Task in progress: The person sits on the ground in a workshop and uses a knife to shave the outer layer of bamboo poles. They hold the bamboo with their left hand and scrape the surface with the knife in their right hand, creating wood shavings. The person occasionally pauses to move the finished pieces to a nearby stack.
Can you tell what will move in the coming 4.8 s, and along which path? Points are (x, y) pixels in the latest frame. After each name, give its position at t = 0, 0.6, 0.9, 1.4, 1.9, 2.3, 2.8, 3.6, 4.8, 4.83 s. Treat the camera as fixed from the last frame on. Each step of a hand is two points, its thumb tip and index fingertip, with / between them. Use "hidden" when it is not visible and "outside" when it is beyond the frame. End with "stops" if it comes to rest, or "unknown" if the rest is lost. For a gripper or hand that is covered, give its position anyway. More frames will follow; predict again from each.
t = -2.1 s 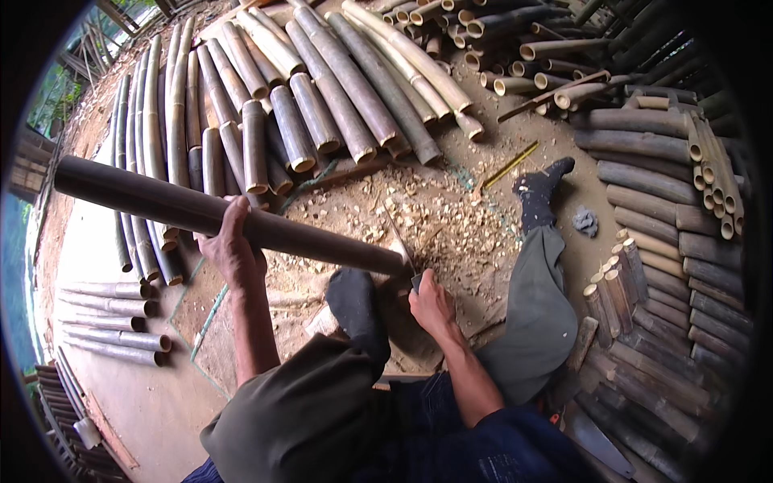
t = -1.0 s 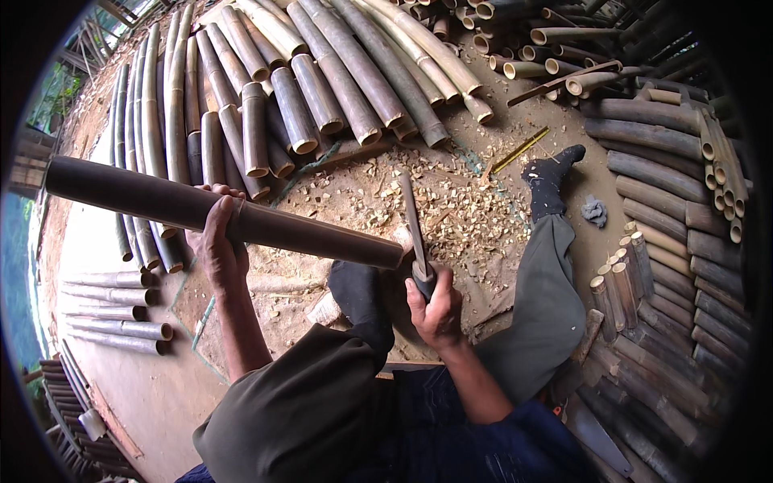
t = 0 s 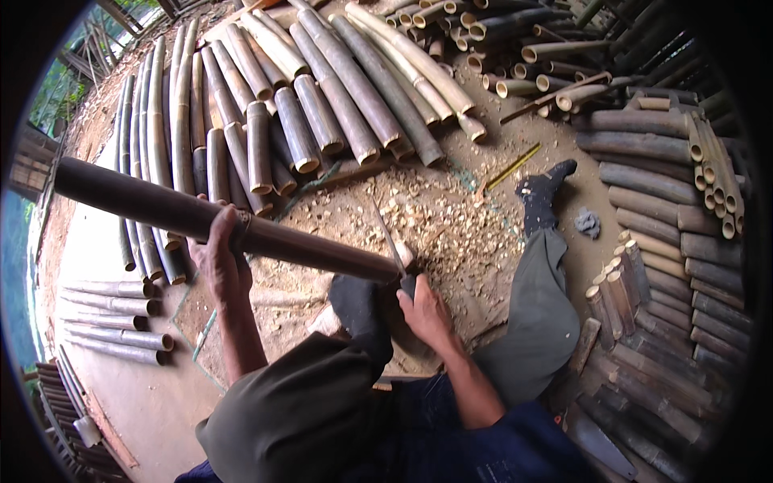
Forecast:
dark purplish-brown bamboo pole: (236, 229) (227, 238) (227, 239) (228, 237) (229, 228) (224, 231) (233, 236) (228, 246) (346, 215) (347, 213)
long knife with black handle: (395, 250) (396, 229) (392, 236) (394, 229) (423, 237) (412, 231) (403, 264) (413, 253) (464, 255) (463, 256)
left hand: (224, 209)/(210, 204) (219, 209)/(208, 211) (217, 216)/(203, 212) (214, 212)/(201, 212) (224, 203)/(207, 200) (221, 220)/(206, 201) (222, 208)/(205, 210) (210, 225)/(194, 217) (350, 256)/(339, 231) (349, 248)/(338, 220)
right hand: (400, 292)/(416, 289) (399, 291)/(413, 277) (399, 289)/(414, 282) (399, 289)/(414, 276) (405, 288)/(421, 277) (403, 287)/(417, 276) (400, 291)/(416, 286) (405, 297)/(419, 289) (447, 277)/(446, 284) (446, 277)/(446, 284)

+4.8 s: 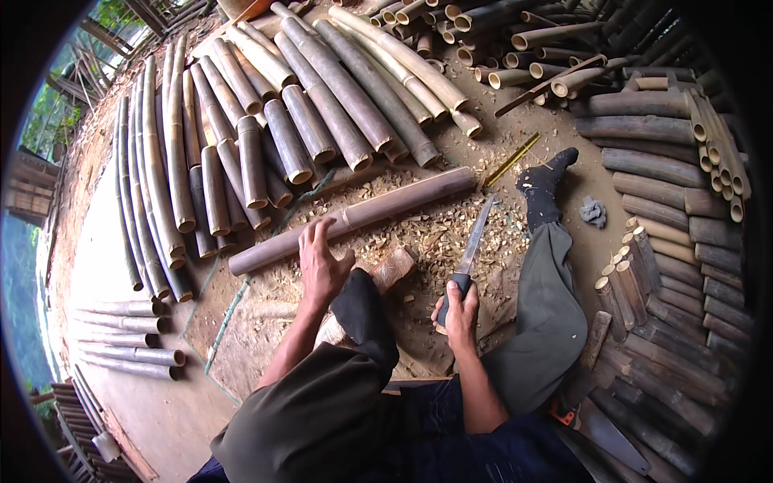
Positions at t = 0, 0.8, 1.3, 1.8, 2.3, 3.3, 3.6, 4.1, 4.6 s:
dark purplish-brown bamboo pole: (348, 220) (226, 183) (234, 256) (236, 246) (237, 244) (235, 237) (235, 234) (230, 248) (233, 239)
long knife with black handle: (469, 257) (430, 252) (398, 258) (406, 246) (403, 271) (399, 262) (409, 257) (404, 252) (400, 262)
left hand: (352, 255)/(339, 227) (220, 146)/(211, 146) (210, 229)/(209, 231) (217, 221)/(209, 219) (220, 230)/(208, 213) (219, 214)/(204, 205) (220, 217)/(207, 200) (213, 217)/(203, 221) (218, 216)/(201, 208)
right hand: (452, 280)/(452, 286) (418, 292)/(428, 290) (404, 298)/(419, 292) (406, 296)/(421, 290) (404, 299)/(420, 293) (403, 295)/(419, 292) (404, 297)/(420, 293) (402, 296)/(418, 287) (406, 300)/(421, 294)

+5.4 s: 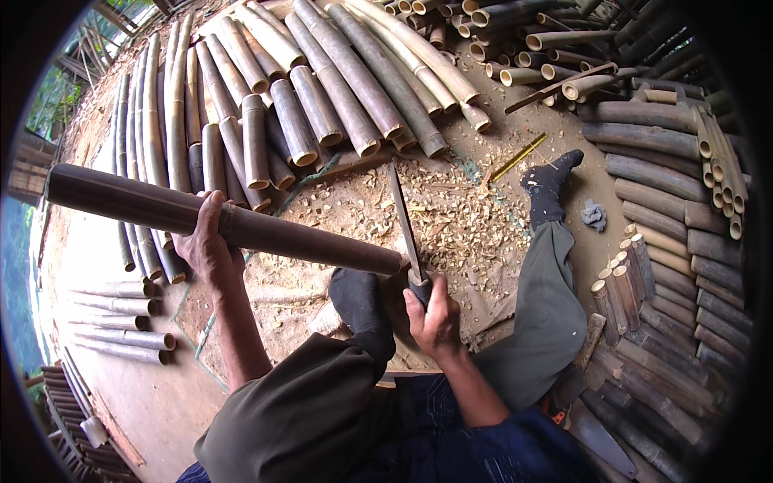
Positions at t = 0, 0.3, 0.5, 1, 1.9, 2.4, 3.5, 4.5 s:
dark purplish-brown bamboo pole: (227, 223) (228, 214) (230, 212) (228, 220) (228, 229) (226, 241) (226, 242) (228, 232)
long knife with black handle: (408, 234) (398, 222) (410, 251) (402, 244) (396, 246) (399, 254) (404, 240) (426, 245)
left hand: (215, 193)/(203, 192) (220, 184)/(210, 182) (225, 181)/(213, 179) (222, 195)/(202, 178) (213, 202)/(204, 199) (209, 223)/(193, 209) (213, 226)/(193, 210) (214, 207)/(199, 205)

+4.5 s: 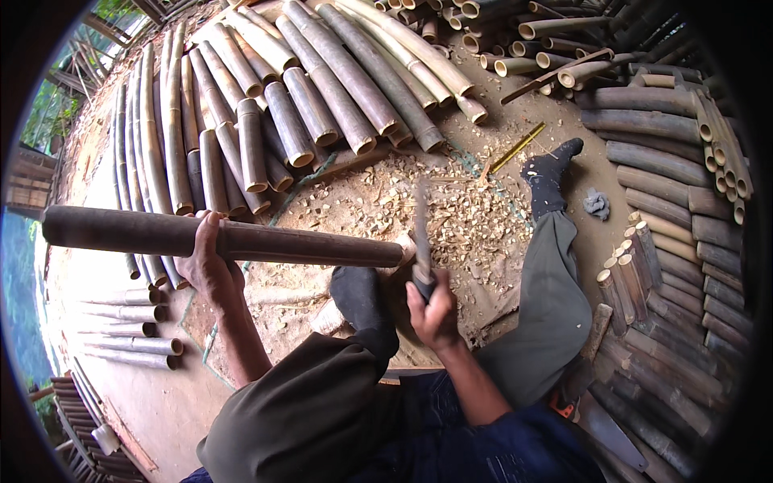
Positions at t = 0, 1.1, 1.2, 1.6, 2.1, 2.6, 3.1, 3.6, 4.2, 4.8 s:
dark purplish-brown bamboo pole: (225, 240) (222, 246) (222, 243) (221, 244) (211, 204) (231, 336) (232, 349) (217, 362) (227, 343) (221, 355)
long knife with black handle: (422, 242) (401, 235) (405, 219) (404, 225) (441, 233) (393, 234) (391, 231) (423, 197) (389, 238) (451, 244)
left hand: (209, 217)/(195, 216) (208, 219)/(198, 218) (208, 220)/(196, 217) (215, 219)/(192, 212) (156, 226)/(147, 166) (219, 377)/(131, 273) (261, 385)/(146, 282) (260, 395)/(148, 304) (267, 390)/(185, 303) (248, 392)/(167, 291)
right hand: (408, 283)/(422, 276) (410, 283)/(426, 278) (411, 284)/(425, 274) (408, 280)/(421, 275) (434, 275)/(443, 276) (407, 306)/(418, 291) (410, 315)/(427, 293) (415, 333)/(438, 293) (410, 324)/(429, 303) (439, 296)/(451, 295)

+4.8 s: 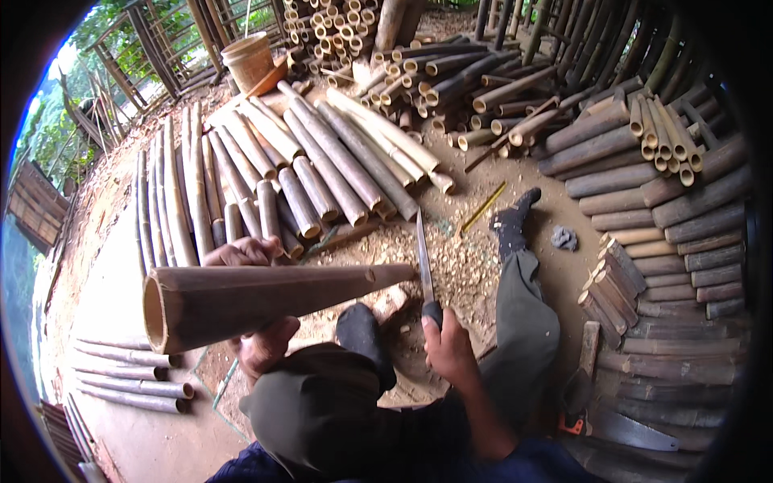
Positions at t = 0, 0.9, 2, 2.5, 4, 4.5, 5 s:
dark purplish-brown bamboo pole: (272, 295) (300, 292) (316, 171) (377, 151) (318, 162) stops
long knife with black handle: (426, 278) (382, 258) (443, 290) (450, 299) (433, 293) stops
gray-green bamboo pole: (370, 158) (370, 158) (370, 158) (370, 158) (348, 135) (302, 124) (306, 104)
left hand: (285, 318)/(244, 257) (290, 344)/(245, 275) (347, 211)/(293, 174) (404, 240)/(392, 230) (385, 324)/(377, 313) (339, 252)/(310, 213) (317, 178)/(293, 156)
right hand: (422, 318)/(433, 320) (390, 318)/(406, 310) (442, 325)/(447, 330) (447, 331)/(454, 332) (400, 218)/(410, 199) (455, 266)/(432, 262) (453, 296)/(461, 298)

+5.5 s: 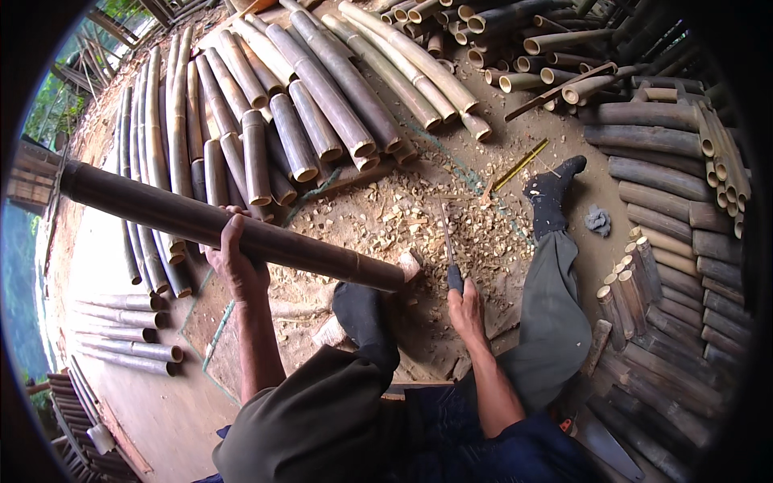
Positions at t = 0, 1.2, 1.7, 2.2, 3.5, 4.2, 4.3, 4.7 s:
long knife with black handle: (451, 250) (394, 239) (415, 263) (399, 260) (402, 259) (423, 262) (408, 264) (408, 269)
left hand: (229, 217)/(224, 208) (226, 214)/(220, 213) (230, 217)/(222, 208) (225, 210)/(213, 212) (218, 220)/(210, 217) (221, 221)/(206, 208) (225, 224)/(208, 206) (220, 231)/(209, 205)
right hand: (443, 292)/(454, 286) (404, 305)/(419, 295) (409, 306)/(425, 298) stops

